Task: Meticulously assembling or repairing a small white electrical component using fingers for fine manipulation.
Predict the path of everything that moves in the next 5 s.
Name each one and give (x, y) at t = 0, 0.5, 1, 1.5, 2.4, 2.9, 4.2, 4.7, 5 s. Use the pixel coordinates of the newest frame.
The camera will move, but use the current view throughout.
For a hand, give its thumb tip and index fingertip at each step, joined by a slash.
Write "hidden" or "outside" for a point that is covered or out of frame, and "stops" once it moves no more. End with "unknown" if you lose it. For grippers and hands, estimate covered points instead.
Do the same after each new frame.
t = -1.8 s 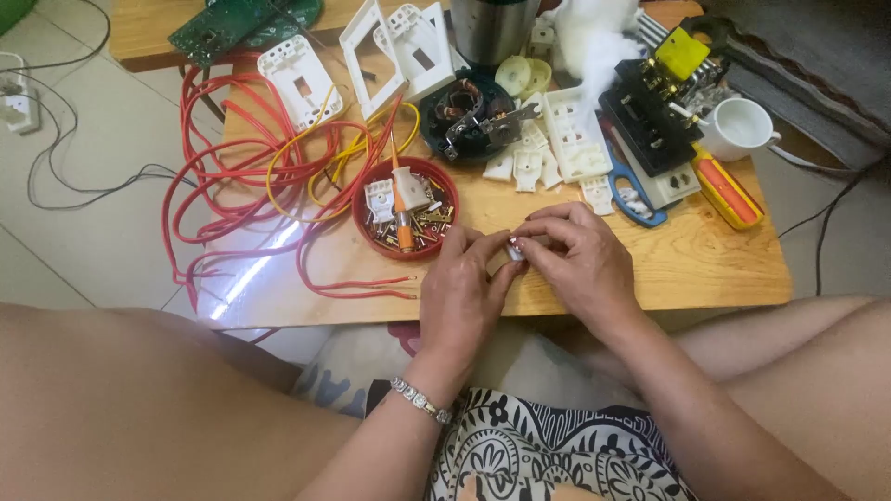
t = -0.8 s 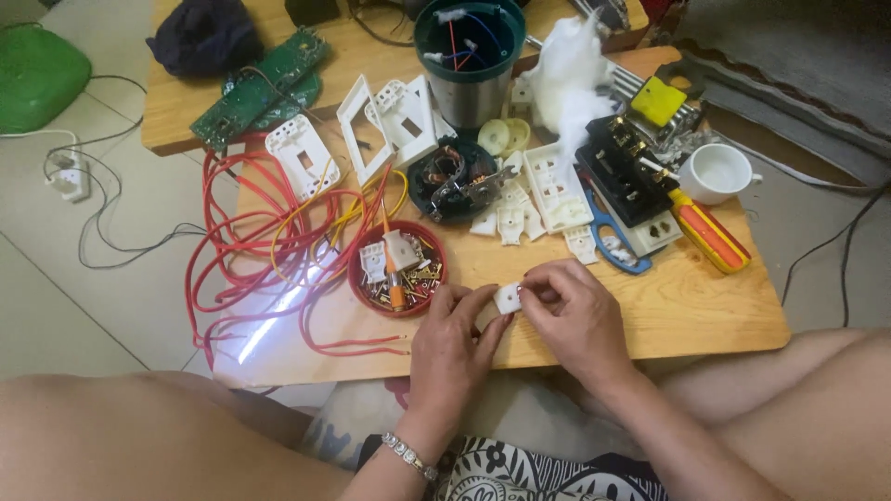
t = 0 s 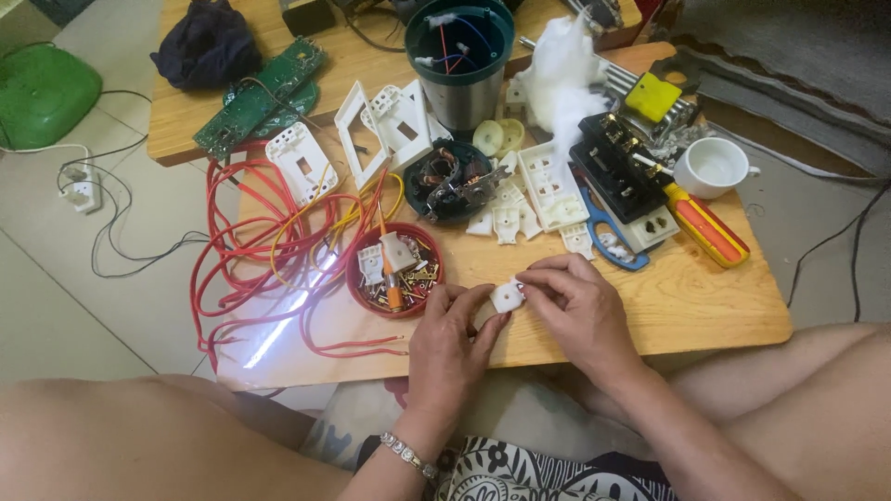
left hand: (502, 319)/(487, 290) (509, 319)/(494, 290) (509, 321)/(496, 289) (502, 318)/(489, 289) (504, 322)/(493, 289) (504, 320)/(493, 289) (505, 321)/(494, 290) (517, 336)/(494, 283) (515, 335)/(502, 287)
right hand: (529, 294)/(520, 281) (522, 295)/(524, 291) (520, 297)/(524, 294) (519, 298)/(518, 290) (517, 293)/(518, 289) (519, 296)/(522, 294) (509, 305)/(514, 302) (507, 309)/(508, 303) (508, 314)/(507, 308)

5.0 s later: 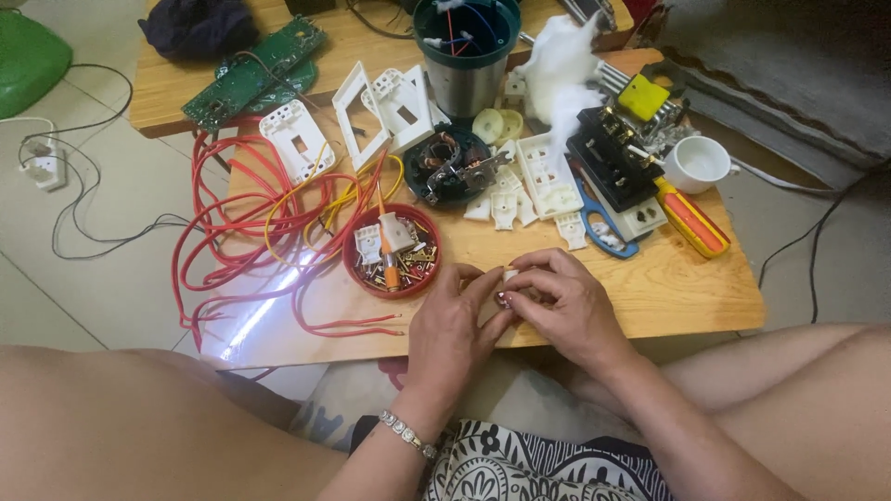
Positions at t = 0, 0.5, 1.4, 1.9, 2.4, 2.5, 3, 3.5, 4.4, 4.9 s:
small cotton wad: hidden hidden hidden hidden hidden hidden (517, 278) (532, 262) (526, 267) (525, 269)
left hand: (514, 318)/(502, 271) (517, 316)/(498, 271) (519, 326)/(507, 278) (503, 306)/(497, 283) (506, 307)/(493, 287) (520, 323)/(502, 278) (509, 320)/(499, 282) (520, 308)/(500, 290) (509, 267)/(503, 251) (510, 274)/(504, 261)
right hand: (507, 298)/(506, 292) (512, 295)/(515, 288) (519, 309)/(514, 299) (530, 283)/(528, 275) (526, 283)/(520, 273) (525, 283)/(518, 273) (521, 283)/(508, 268) (544, 270)/(532, 250) (534, 275)/(530, 261) (534, 276)/(530, 264)

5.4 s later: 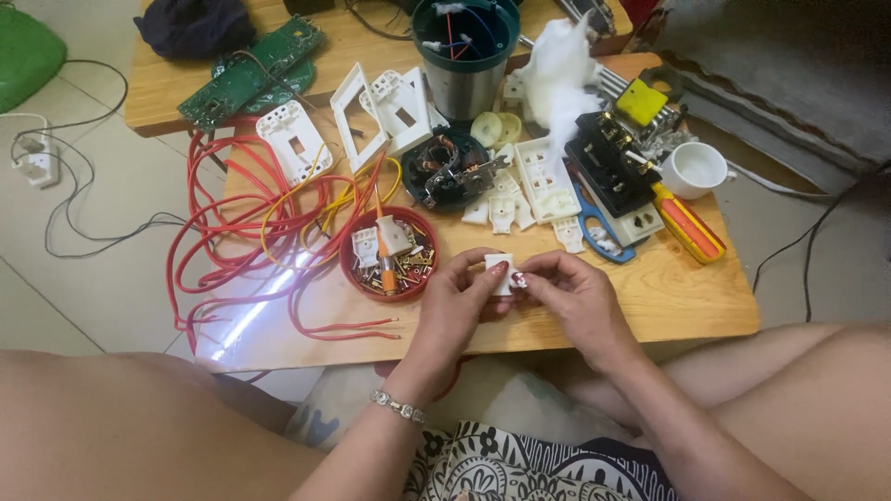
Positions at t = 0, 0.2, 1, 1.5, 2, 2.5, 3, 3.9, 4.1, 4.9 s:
left hand: (499, 267)/(493, 255) (504, 271)/(501, 257) (498, 269)/(500, 246) (495, 269)/(491, 247) (502, 281)/(492, 247) (501, 281)/(496, 249) (498, 268)/(497, 245) (504, 273)/(495, 250) (508, 280)/(491, 258) (514, 296)/(495, 243)
right hand: (516, 281)/(515, 267) (527, 271)/(526, 260) (524, 268)/(528, 260) (514, 280)/(515, 268) (517, 282)/(514, 269) (517, 279)/(512, 266) (514, 281)/(513, 257) (524, 273)/(513, 257) (529, 270)/(527, 254) (523, 273)/(518, 267)

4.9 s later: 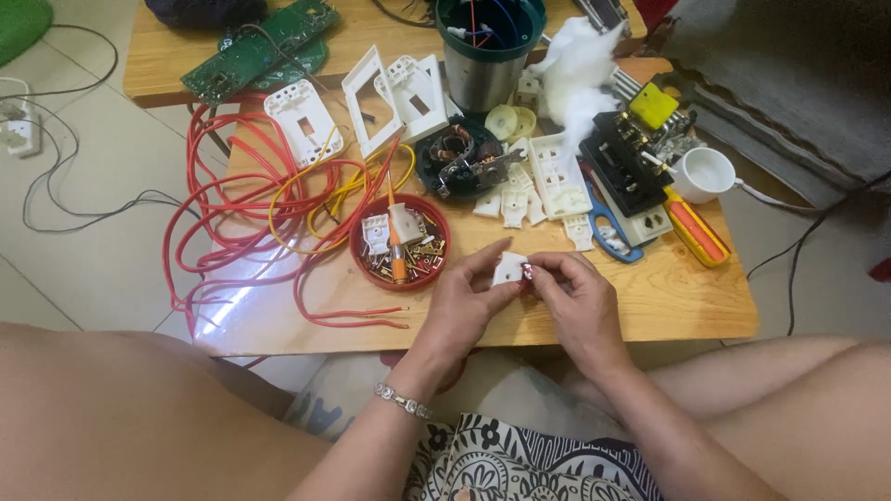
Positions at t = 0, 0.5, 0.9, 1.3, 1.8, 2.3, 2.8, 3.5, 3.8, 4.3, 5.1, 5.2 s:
left hand: (522, 293)/(505, 240) (522, 295)/(508, 237) (536, 305)/(513, 243) (534, 306)/(512, 246) (534, 306)/(517, 245) (531, 306)/(517, 243) (531, 292)/(512, 247) (528, 289)/(517, 251) (535, 300)/(521, 249) (534, 292)/(518, 252) (529, 301)/(520, 242) (527, 301)/(522, 243)

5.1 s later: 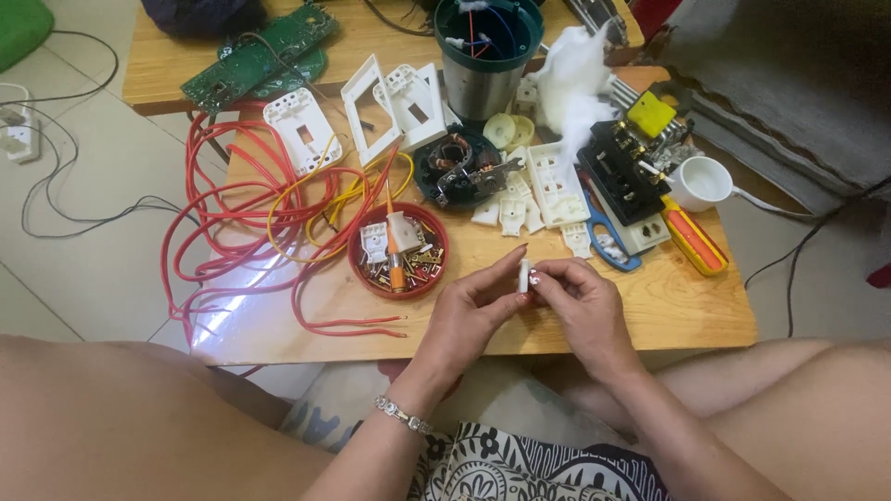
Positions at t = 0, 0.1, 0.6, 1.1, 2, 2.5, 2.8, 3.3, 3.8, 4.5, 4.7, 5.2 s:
left hand: (529, 306)/(520, 247) (527, 306)/(522, 248) (532, 295)/(520, 247) (512, 275)/(518, 249) (528, 292)/(526, 261) (522, 286)/(520, 258) (523, 289)/(522, 259) (529, 296)/(526, 263) (529, 303)/(513, 240) (528, 295)/(497, 232) (529, 302)/(497, 231) (527, 302)/(500, 231)

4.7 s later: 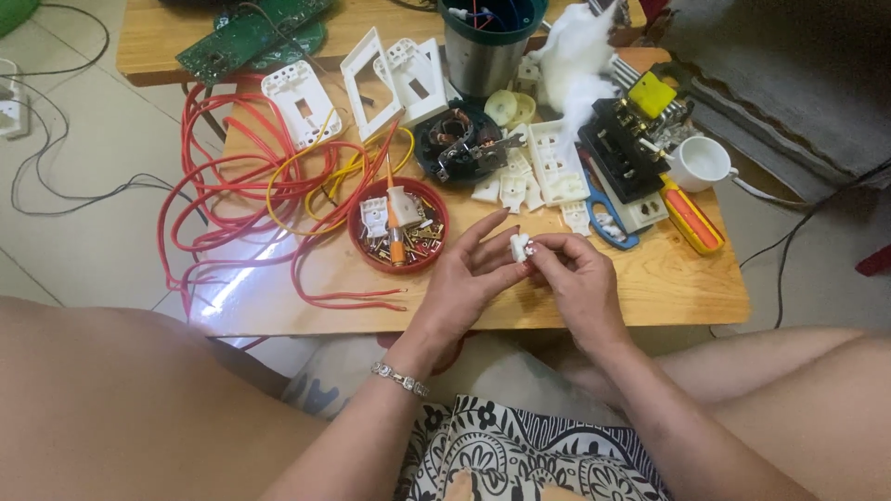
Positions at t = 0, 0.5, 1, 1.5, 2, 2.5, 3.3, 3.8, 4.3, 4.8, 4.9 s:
left hand: (530, 277)/(499, 209) (527, 278)/(502, 209) (521, 265)/(507, 220) (515, 252)/(512, 225) (517, 258)/(513, 227) (514, 255)/(508, 221) (511, 256)/(502, 216) (500, 236)/(504, 219) stops

